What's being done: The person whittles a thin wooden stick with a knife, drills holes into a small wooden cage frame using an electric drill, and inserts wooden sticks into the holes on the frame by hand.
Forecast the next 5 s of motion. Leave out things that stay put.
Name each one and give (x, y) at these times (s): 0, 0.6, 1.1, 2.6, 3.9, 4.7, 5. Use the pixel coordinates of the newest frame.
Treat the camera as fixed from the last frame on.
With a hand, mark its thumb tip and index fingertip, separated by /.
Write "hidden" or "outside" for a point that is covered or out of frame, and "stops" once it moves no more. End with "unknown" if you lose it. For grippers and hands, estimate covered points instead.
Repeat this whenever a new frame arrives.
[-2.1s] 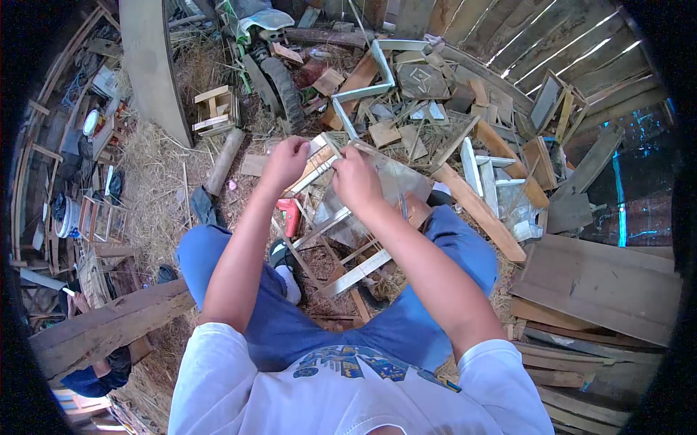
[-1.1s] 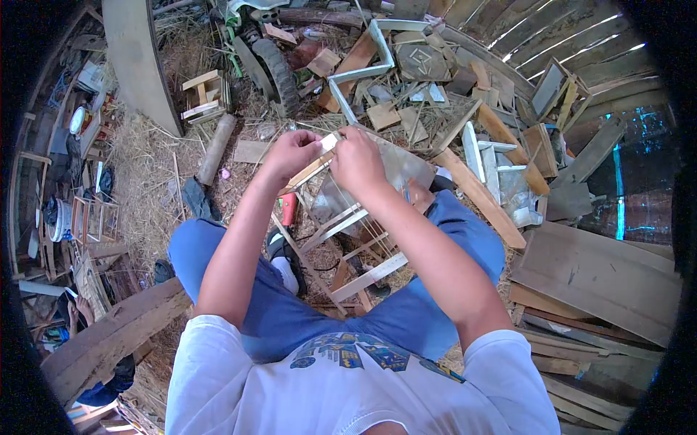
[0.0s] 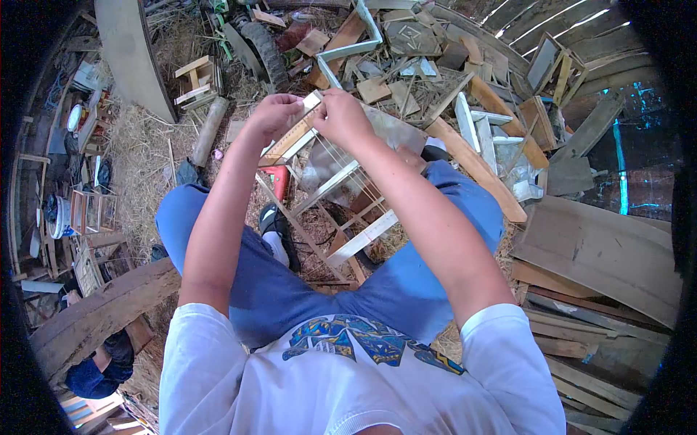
right hand: (319, 117)/(322, 113) (315, 116)/(322, 112) (317, 113)/(321, 105) (329, 121)/(331, 118) (338, 137)/(341, 134) (335, 133)/(336, 132) (343, 130)/(345, 128)

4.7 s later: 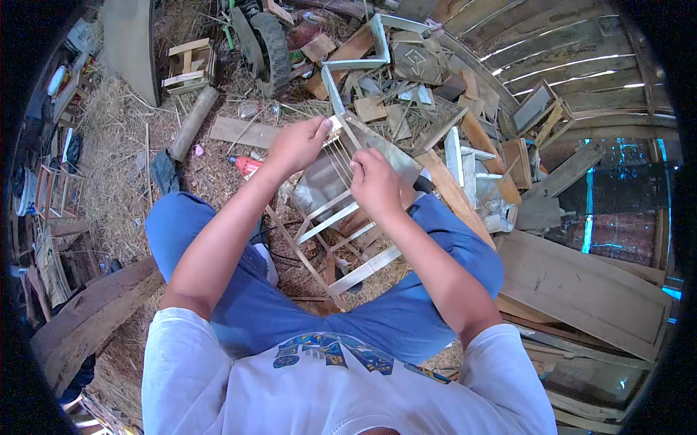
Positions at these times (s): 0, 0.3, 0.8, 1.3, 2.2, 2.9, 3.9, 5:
thin wooden stick: (341, 174) (343, 182) (343, 182) (343, 182) (343, 182) (343, 182) (345, 187) (345, 187)
right hand: (356, 165)/(357, 163) (368, 165)/(368, 162) (367, 179)/(367, 172) (389, 206)/(393, 197) (392, 227)/(392, 224) (393, 228)/(394, 223) (384, 233)/(384, 230) (384, 233)/(385, 230)

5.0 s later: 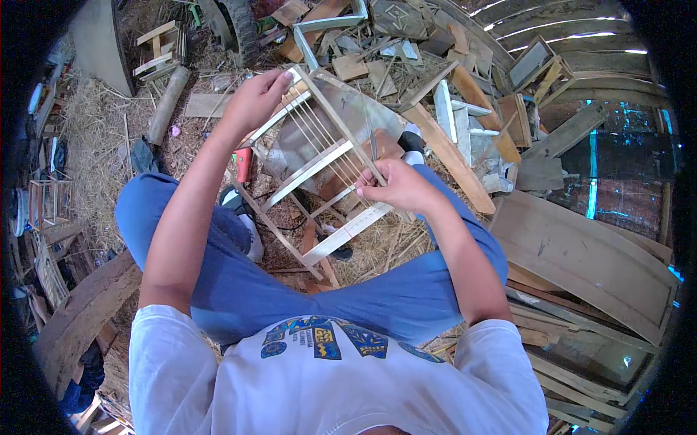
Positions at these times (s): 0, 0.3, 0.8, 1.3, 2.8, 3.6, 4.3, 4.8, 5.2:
small wooden cage frame: (310, 174) (309, 174) (311, 179) (303, 179) (286, 173) (285, 173) (286, 169) (289, 166) (293, 165)
left hand: (290, 77)/(285, 80) (290, 77)/(285, 76) (292, 86)/(284, 91) (303, 178)/(286, 166) (301, 180)/(292, 177) (302, 179)/(291, 179) (303, 177)/(289, 176) (301, 176)/(286, 175) (300, 172)/(287, 170)
right hand: (359, 193)/(361, 190) (361, 194)/(363, 191) (360, 206)/(361, 201) (357, 211)/(358, 207) (332, 222)/(336, 221) (334, 223)/(337, 221) (328, 205)/(330, 206) (328, 205)/(330, 205) (381, 137)/(384, 140)

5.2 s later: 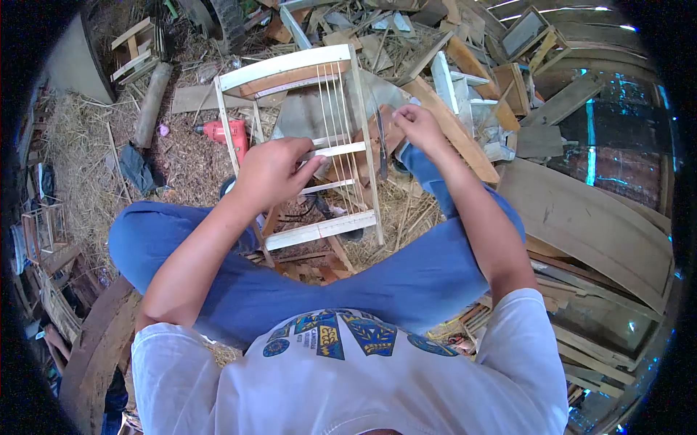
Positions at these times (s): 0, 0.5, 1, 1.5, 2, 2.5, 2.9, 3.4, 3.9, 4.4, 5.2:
thin wooden stick: hidden hidden hidden (463, 45) (405, 63) (439, 40) (453, 44) (438, 54) (310, 68) (319, 118) (406, 182)
dark-handled knife: (382, 149) (382, 149) (382, 149) (382, 149) (382, 149) (382, 149) (382, 149) (382, 149) (382, 149) (382, 149) (386, 131)
left hand: (319, 160)/(303, 159) (315, 155)/(297, 149) (330, 158)/(318, 159) (327, 128)/(315, 128) (333, 131)/(325, 130) (332, 120)/(322, 121) (290, 63)/(298, 78) (308, 59)/(319, 76) (366, 120)/(383, 98) (348, 130)/(341, 122) (409, 191)/(409, 187)
right hand: (392, 115)/(394, 117) (367, 102)/(374, 95) (384, 77)/(387, 79) (439, 56)/(433, 56) (422, 50)/(414, 46) (403, 56)/(398, 56) (423, 54)/(417, 54) (413, 68)/(406, 68) (365, 122)/(358, 122) (397, 121)/(394, 124) (383, 144)/(408, 128)

